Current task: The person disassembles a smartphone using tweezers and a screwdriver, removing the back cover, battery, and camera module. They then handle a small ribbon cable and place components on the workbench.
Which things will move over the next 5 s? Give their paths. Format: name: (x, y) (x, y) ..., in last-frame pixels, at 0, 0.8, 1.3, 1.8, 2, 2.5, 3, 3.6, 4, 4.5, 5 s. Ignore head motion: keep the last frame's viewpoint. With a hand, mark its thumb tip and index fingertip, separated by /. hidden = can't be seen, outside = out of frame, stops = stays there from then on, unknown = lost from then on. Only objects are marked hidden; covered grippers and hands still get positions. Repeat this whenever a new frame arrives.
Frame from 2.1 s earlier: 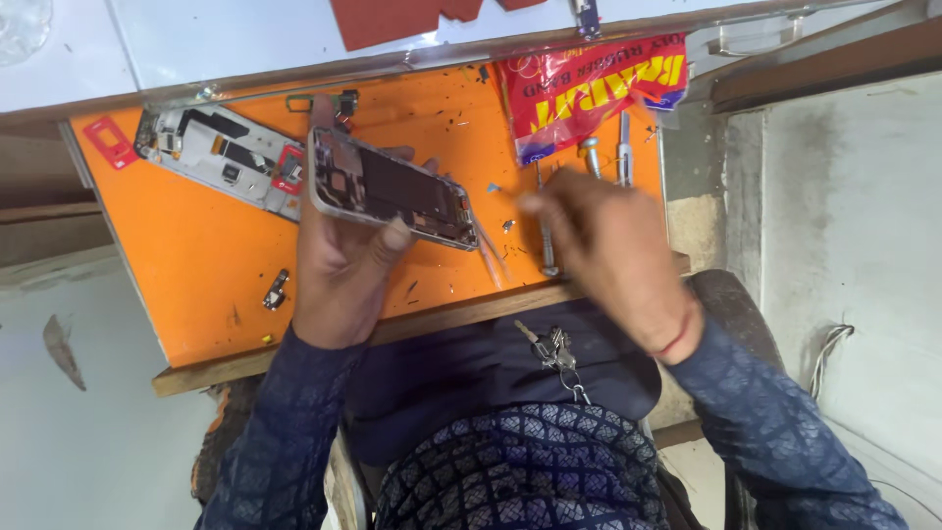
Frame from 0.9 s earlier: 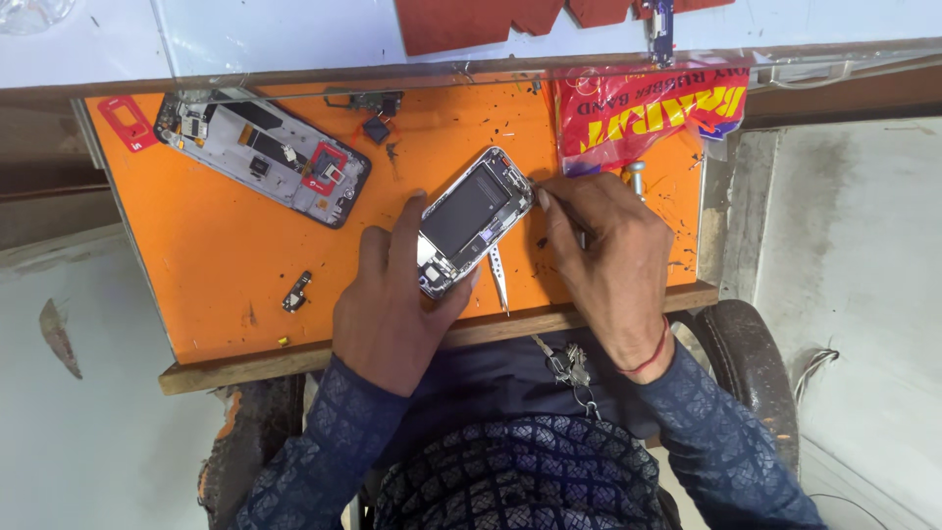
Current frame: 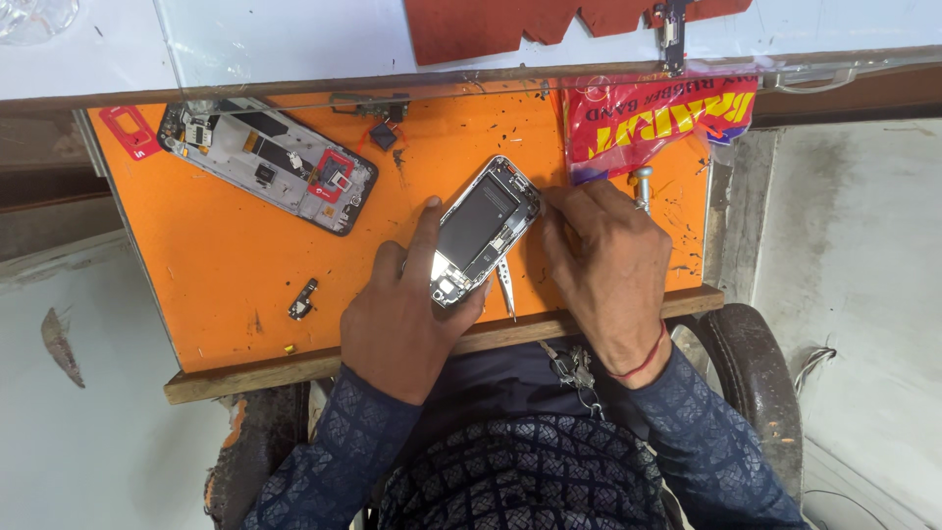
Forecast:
slim metal cutter knife: (568, 225) (572, 221) (583, 197) (589, 198) (593, 190) (595, 193) (597, 196) (596, 191) (580, 210) (573, 212) (582, 199)
all-silver precision screwdriver: (590, 273) (590, 273) (590, 273) (590, 273) (590, 273) (573, 297) (549, 274) stops
left hand: (482, 293)/(429, 201) (482, 293)/(435, 205) (482, 294)/(438, 207) (486, 293)/(439, 213) (488, 294)/(440, 212) (488, 296)/(442, 216) (490, 301)/(446, 218) (483, 303)/(442, 217) (486, 298)/(445, 214) stops
right hand: (551, 216)/(551, 194) (551, 204)/(550, 192) (554, 196)/(551, 187) (558, 198)/(556, 186) (558, 193)/(553, 188) (566, 220)/(554, 199) (560, 204)/(553, 191) (555, 201)/(551, 197) (557, 203)/(556, 190) (548, 199)/(550, 189) (554, 195)/(551, 182)

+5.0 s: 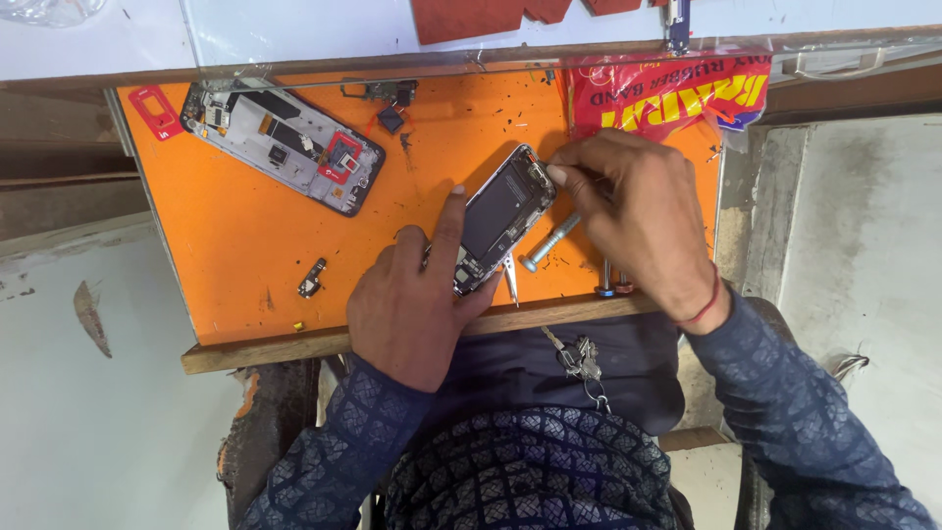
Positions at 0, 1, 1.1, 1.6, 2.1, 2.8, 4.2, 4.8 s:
slim metal cutter knife: (589, 177) (585, 181) (580, 183) (574, 184) hidden hidden hidden (598, 158)
right hand: (561, 173)/(558, 161) (559, 168)/(556, 155) (553, 170)/(553, 159) (548, 173)/(550, 156) (542, 180)/(546, 160) (543, 179)/(548, 163) (556, 166)/(557, 151) (576, 155)/(566, 148)

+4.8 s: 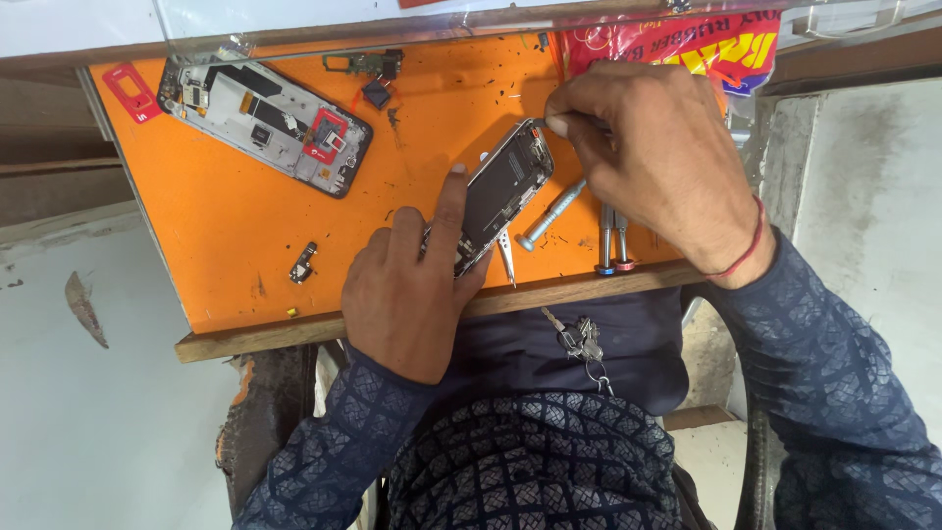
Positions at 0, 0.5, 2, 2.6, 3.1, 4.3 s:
opened white smartphone chassis: (497, 194) (495, 194) (496, 197) (489, 192) (490, 194) (453, 216)
slim metal cutter knife: (595, 127) (594, 133) (576, 160) (586, 150) (583, 152) hidden
perforated steel tweezers: (506, 256) (506, 256) (506, 256) (506, 256) (506, 256) (544, 177)
all-silver precision screwdriver: (553, 213) (553, 213) (553, 213) (553, 213) (553, 213) (569, 290)
left hand: (485, 258)/(457, 168) (487, 261)/(451, 169) (494, 263)/(443, 176) (476, 256)/(444, 166) (491, 262)/(456, 158) (417, 199)/(410, 157)
right hand: (572, 124)/(560, 118) (565, 122)/(565, 109) (552, 151)/(553, 136) (570, 146)/(560, 137) (563, 148)/(558, 141) (534, 181)/(558, 95)

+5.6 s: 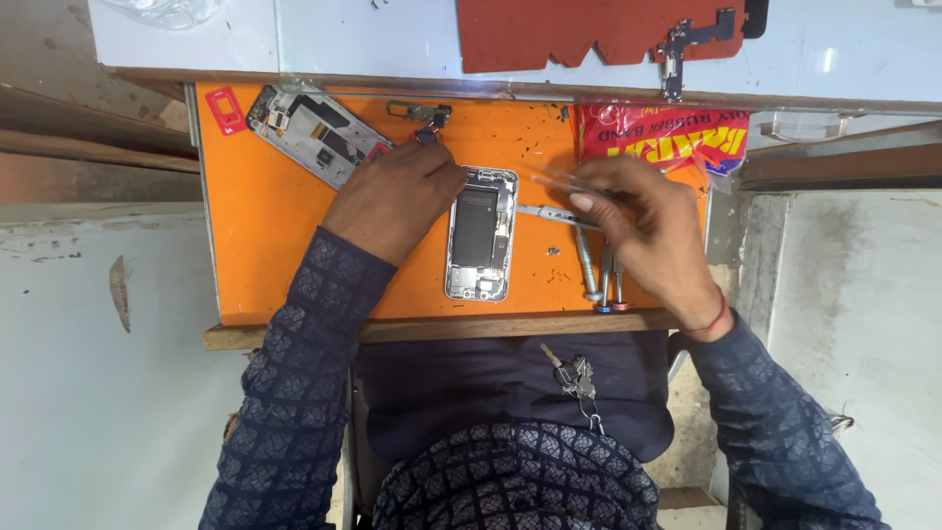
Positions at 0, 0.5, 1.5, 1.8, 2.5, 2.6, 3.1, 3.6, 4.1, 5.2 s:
perforated steel tweezers: (577, 185) (535, 177) (523, 180) (525, 181) (521, 179) (521, 180) (522, 181) (522, 181) (543, 168) (490, 159)
left hand: (442, 195)/(445, 187) (455, 200)/(444, 195) (457, 203)/(444, 198) (461, 205)/(449, 198) (474, 213)/(461, 175) (476, 211)/(460, 175) (474, 213)/(460, 178) (474, 215)/(465, 181) (473, 214)/(467, 182) (461, 228)/(470, 144)
right hand: (582, 200)/(580, 181) (576, 193)/(555, 172) (554, 196)/(541, 173) (546, 188)/(541, 174) (540, 182)/(534, 172) (540, 182)/(534, 172) (543, 185)/(536, 174) (541, 185)/(536, 172) (561, 173)/(551, 155) (503, 212)/(494, 187)

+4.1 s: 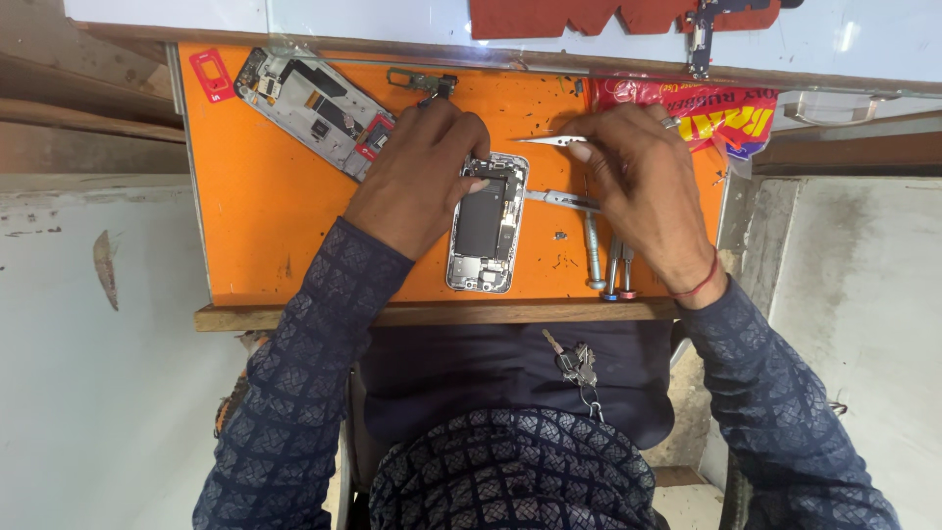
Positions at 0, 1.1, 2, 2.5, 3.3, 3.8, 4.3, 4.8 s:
opened white smartphone chassis: (487, 222) (483, 221) (476, 202) (475, 205) (476, 206) (477, 203) (474, 203) (483, 212)
black ribbon cable with charging port: (493, 169) (495, 174) (495, 156) (495, 157) (509, 129) (558, 118) (576, 122) (576, 122)
left hand: (481, 190)/(475, 155) (468, 205)/(480, 114) (491, 261)/(482, 180) (491, 262)/(497, 195) (492, 257)/(490, 195) (493, 259)/(491, 191) (501, 253)/(473, 170) (468, 198)/(454, 160)
right hand: (576, 148)/(566, 128) (513, 189)/(505, 162) (509, 171)/(508, 150) (510, 173)/(509, 153) (523, 149)/(523, 114) (573, 135)/(577, 114) (644, 114)/(629, 96) (683, 89)/(670, 79)

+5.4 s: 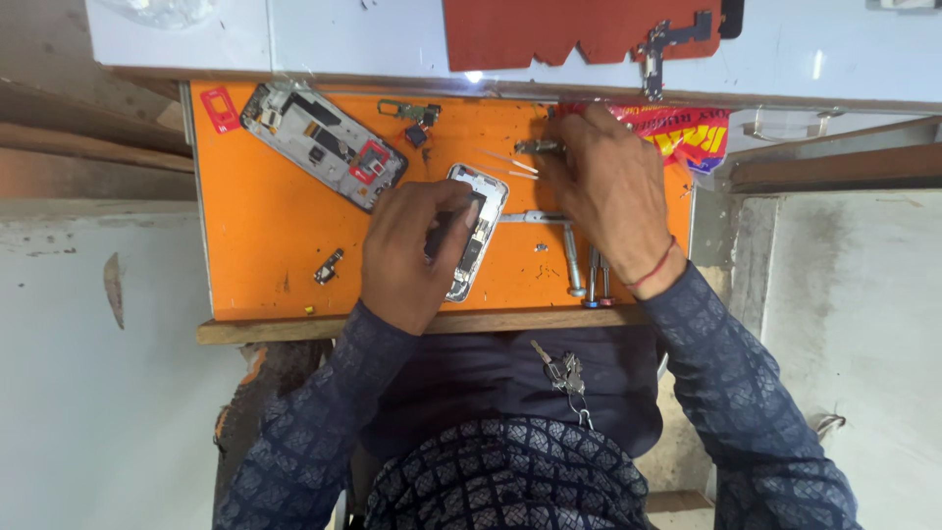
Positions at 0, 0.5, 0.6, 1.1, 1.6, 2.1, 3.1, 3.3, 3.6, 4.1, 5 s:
opened white smartphone chassis: (464, 233) (458, 276) (458, 276) hidden hidden hidden hidden hidden hidden hidden hidden
black ribbon cable with charging port: (540, 147) (558, 180) (561, 171) (570, 157) (569, 144) (570, 161) (571, 189) (574, 187) (588, 176) (573, 164) (584, 167)
left hand: (471, 213)/(461, 194) (534, 172)/(536, 143) (540, 175)/(538, 133) (549, 181)/(534, 122) (548, 184)/(547, 153) (544, 179)/(553, 144) (556, 206)/(581, 163) (555, 208)/(576, 162) (559, 205)/(580, 162) (537, 176)/(561, 181) (552, 183)/(564, 201)
right hand: (540, 161)/(544, 133) (576, 181)/(580, 160) (586, 182)/(589, 159) (597, 177)/(603, 158) (602, 178)/(613, 161) (589, 180)/(603, 160) (591, 201)/(617, 174) (590, 198)/(617, 168) (596, 188)/(626, 156) (617, 160)/(624, 138) (620, 176)/(604, 145)

